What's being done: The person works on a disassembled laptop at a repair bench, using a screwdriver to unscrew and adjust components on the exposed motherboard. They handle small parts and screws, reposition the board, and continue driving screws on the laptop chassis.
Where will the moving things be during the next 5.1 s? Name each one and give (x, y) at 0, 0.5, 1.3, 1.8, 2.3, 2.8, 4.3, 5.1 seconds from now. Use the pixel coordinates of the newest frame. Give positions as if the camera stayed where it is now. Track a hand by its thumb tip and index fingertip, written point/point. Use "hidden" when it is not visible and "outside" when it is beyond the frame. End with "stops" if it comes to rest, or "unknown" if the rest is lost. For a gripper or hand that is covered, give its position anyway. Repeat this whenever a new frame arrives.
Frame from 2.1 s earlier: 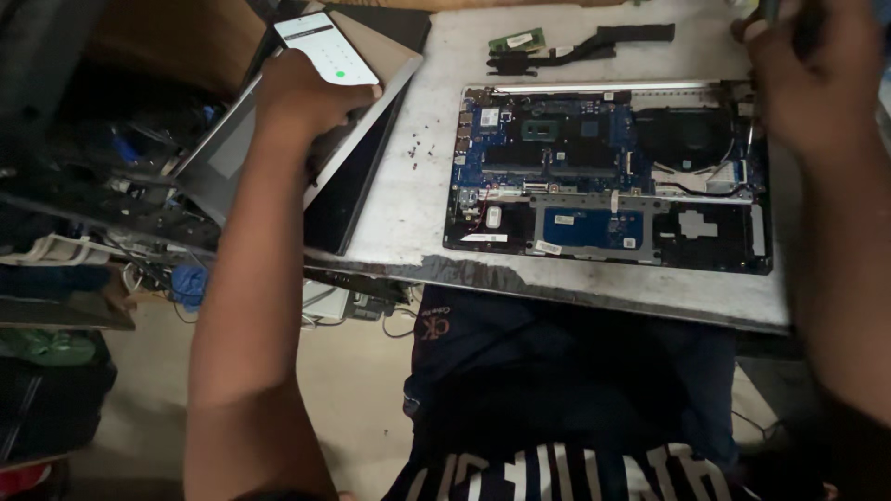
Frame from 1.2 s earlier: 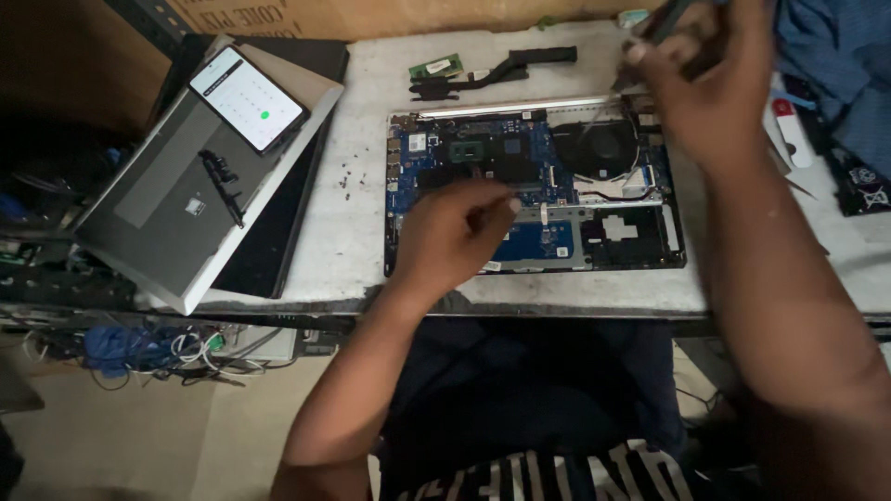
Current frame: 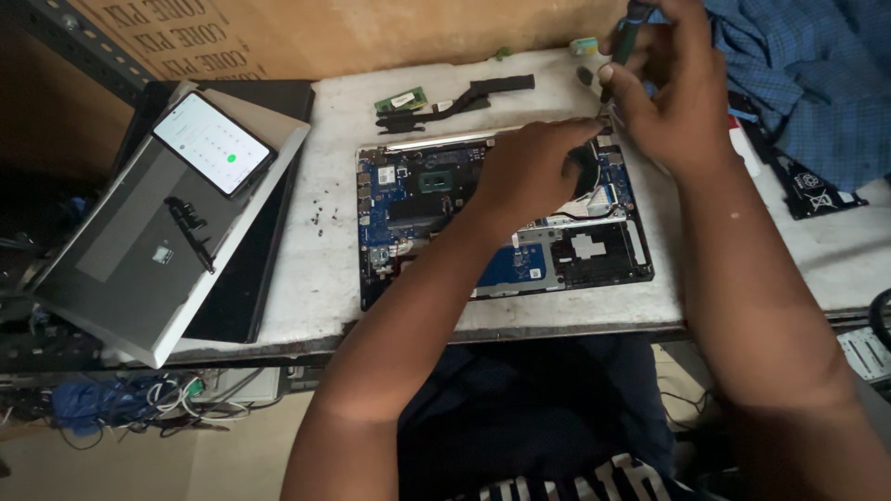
green and black screwdriver: (617, 61) (615, 53) (613, 72) (639, 67) (645, 80) (641, 83) (631, 82) (630, 83)
left hand: (572, 163)/(603, 121) (572, 163)/(600, 122) (578, 148)/(591, 111) (621, 121)/(614, 92) (644, 126)/(619, 110) (629, 128)/(620, 116) (625, 111)/(621, 83) (624, 131)/(633, 101)
right hand: (613, 74)/(650, 9) (618, 67)/outside (624, 69)/(637, 21) (619, 75)/(668, 34) (660, 82)/(678, 41) (626, 81)/(675, 52) (654, 69)/(658, 28) (643, 82)/(647, 19)

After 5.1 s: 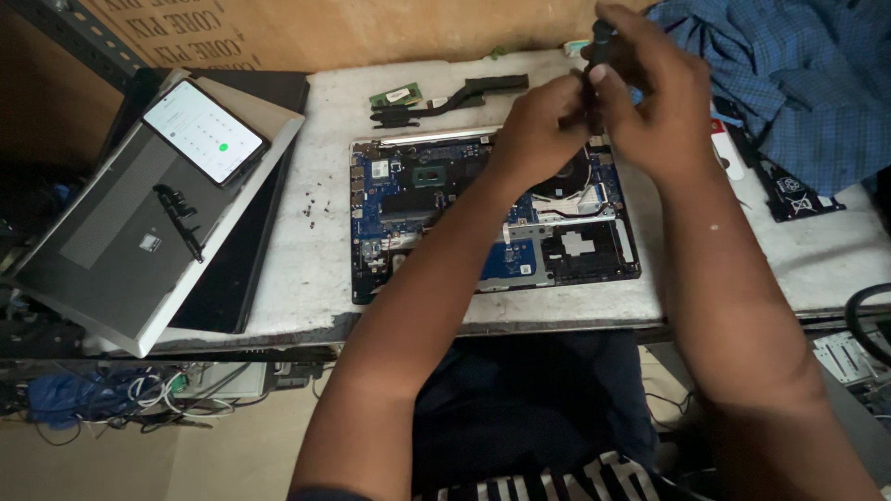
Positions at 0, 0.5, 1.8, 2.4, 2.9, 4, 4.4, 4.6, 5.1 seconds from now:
green and black screwdriver: (594, 75) (598, 74) (604, 74) (604, 78) (611, 83) (576, 81) (565, 92) (553, 94) (522, 93)
left hand: (591, 120)/(599, 93) (590, 117)/(584, 103) (593, 124)/(588, 103) (598, 134)/(587, 115) (583, 161)/(582, 141) (257, 231)/(271, 222) (263, 237)/(276, 226) (266, 237)/(272, 231) (279, 158)/(285, 146)
right hand: (605, 73)/(607, 17) (603, 75)/(610, 11) (610, 74)/(621, 12) (611, 79)/(620, 16) (620, 69)/(640, 10) (587, 72)/(596, 62) (587, 94)/(596, 44) (572, 93)/(586, 36) (541, 97)/(558, 45)

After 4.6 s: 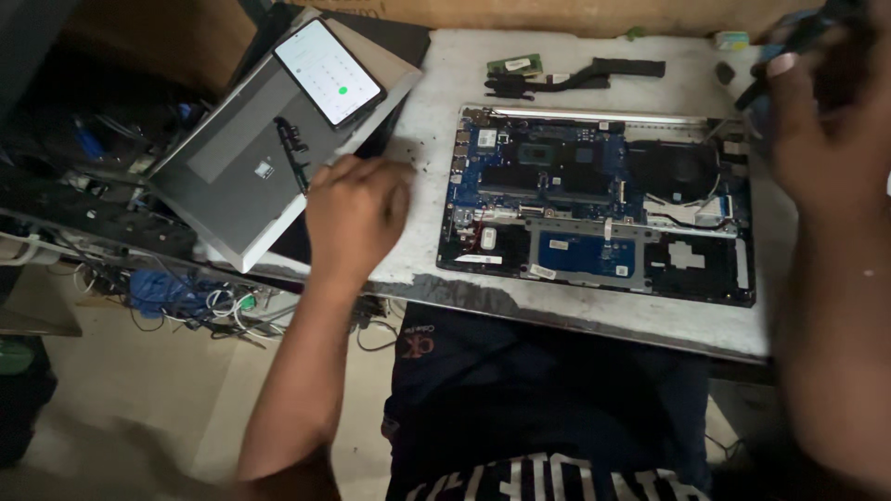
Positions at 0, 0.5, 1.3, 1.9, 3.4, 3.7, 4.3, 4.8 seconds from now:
green and black screwdriver: (762, 84) (714, 77) (389, 84) (359, 53) (646, 65) (647, 73) (723, 47) (765, 69)
left hand: (399, 187)/(408, 181) (423, 108)/(432, 95) (336, 117)/(345, 104) (360, 107)/(368, 83) (442, 155)/(445, 144) (449, 161)/(456, 149) (460, 158)/(467, 142) (477, 147)/(488, 135)
right hand: (787, 85)/(841, 15) (737, 86)/(790, 23) (404, 98)/(408, 48) (363, 57)/(363, 16) (657, 52)/outside (658, 59)/(709, 2) (732, 46)/outside (772, 62)/(850, 2)

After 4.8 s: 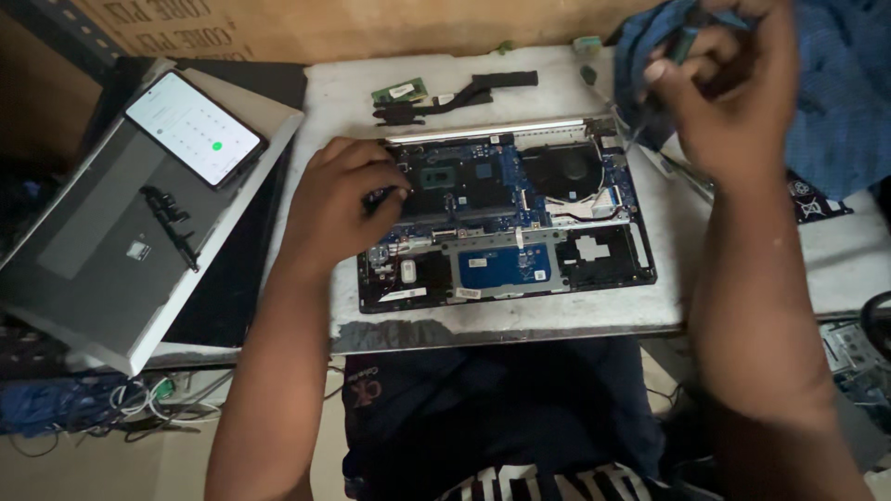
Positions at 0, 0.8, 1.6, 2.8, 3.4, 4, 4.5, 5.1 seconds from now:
green and black screwdriver: (659, 84) (651, 99) (671, 143) (702, 162) (705, 159) (695, 157) (676, 165) (697, 160)
left hand: (394, 204)/(402, 190) (402, 202)/(410, 187) (592, 222)/(591, 186) (691, 199)/(685, 173) (694, 186)/(679, 174) (685, 188)/(682, 144) (680, 191)/(679, 166) (674, 191)/(674, 169)
right hand: (663, 76)/(720, 16) (647, 94)/(693, 49) (662, 140)/(720, 114) (722, 161)/(752, 131) (724, 154)/(756, 118) (718, 162)/(746, 113) (698, 164)/(724, 124) (716, 156)/(759, 106)

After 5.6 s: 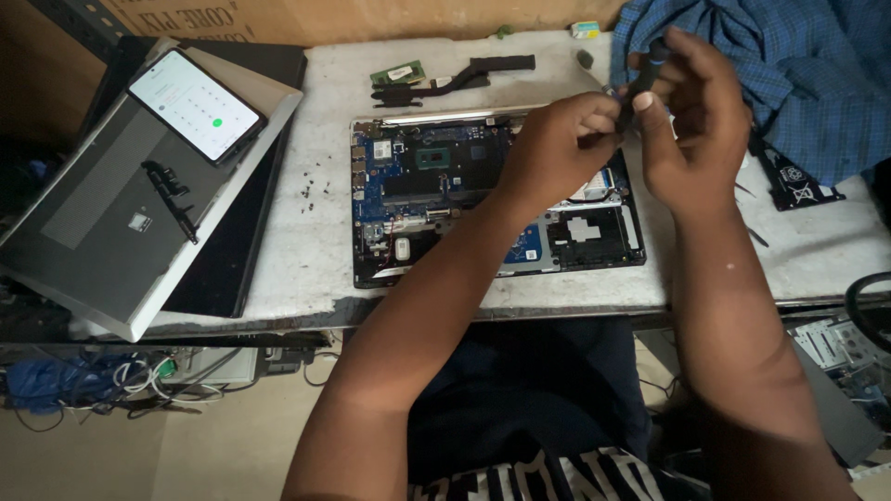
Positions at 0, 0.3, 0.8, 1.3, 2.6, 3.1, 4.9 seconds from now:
green and black screwdriver: (632, 103) (631, 102) (633, 99) (632, 98) (641, 90) (655, 77) (635, 98)
left hand: (619, 140)/(620, 119) (613, 140)/(615, 116) (617, 139)/(618, 115) (615, 137)/(616, 114) (569, 158)/(586, 141) (299, 184)/(301, 170) unknown
right hand: (643, 94)/(671, 42) (644, 94)/(675, 45) (648, 91)/(683, 38) (647, 90)/(680, 39) (669, 100)/(696, 48) (686, 70)/(683, 51) (673, 74)/(667, 88)

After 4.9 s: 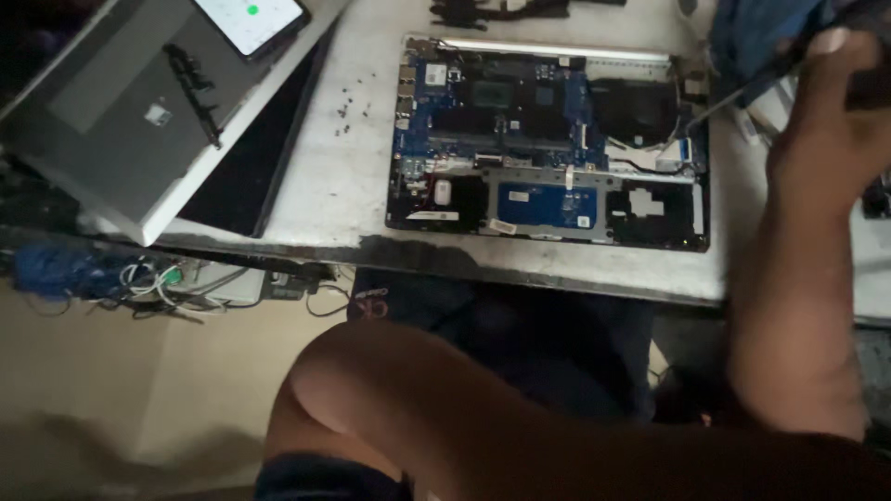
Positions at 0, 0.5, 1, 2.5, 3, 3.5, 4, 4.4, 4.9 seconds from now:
green and black screwdriver: (773, 70) (789, 65) (812, 46) (786, 60) (824, 48) (828, 45) (838, 44) (828, 49) hidden
right hand: (839, 45)/(821, 62) (851, 32)/(831, 9) (876, 28)/(848, 43) (833, 32)/(817, 48) (874, 14)/outside (863, 25)/(864, 0) (873, 16)/outside (857, 35)/(863, 14) (814, 57)/(797, 42)

